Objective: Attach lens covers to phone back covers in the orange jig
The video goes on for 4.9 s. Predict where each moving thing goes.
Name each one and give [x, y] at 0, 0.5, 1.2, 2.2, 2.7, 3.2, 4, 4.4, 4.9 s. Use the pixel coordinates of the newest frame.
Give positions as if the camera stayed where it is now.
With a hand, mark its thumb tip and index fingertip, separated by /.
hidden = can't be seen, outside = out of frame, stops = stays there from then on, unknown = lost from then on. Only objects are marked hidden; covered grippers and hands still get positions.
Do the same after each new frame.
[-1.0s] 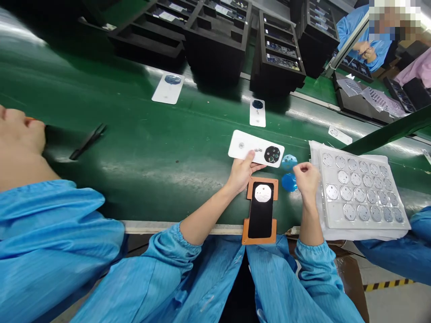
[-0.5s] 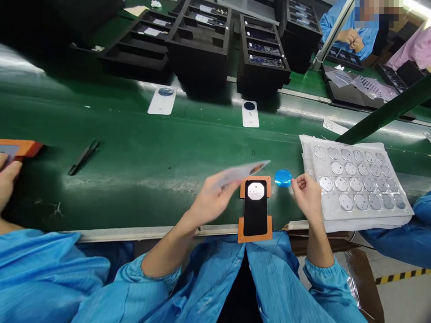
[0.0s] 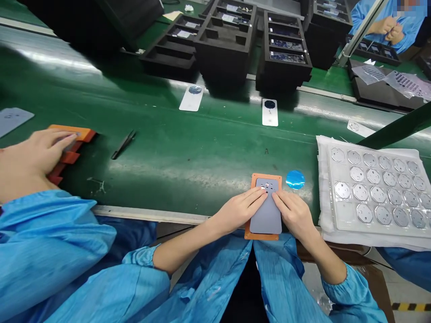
white phone back cover: [266, 206] [265, 208] [264, 208] [295, 197] [301, 168] [333, 116] stops
white phone back cover: [270, 112] [270, 112] [270, 112] [270, 112] [270, 112] [270, 112] [262, 141] [243, 133] [236, 132]
left hand: [256, 204]/[268, 196] [255, 204]/[261, 195] [252, 210]/[262, 201] [275, 206]/[282, 204] [270, 170]/[268, 170] [252, 141]/[253, 141] [259, 150]/[256, 135] [250, 140]/[250, 138] [246, 138]/[245, 134]
right hand: [281, 202]/[271, 197] [277, 201]/[268, 193] [277, 217]/[268, 197] [294, 197]/[285, 193] [279, 174]/[283, 168] [299, 120]/[302, 125] [284, 137]/[278, 137] [346, 154]/[346, 154] [331, 160]/[328, 152]

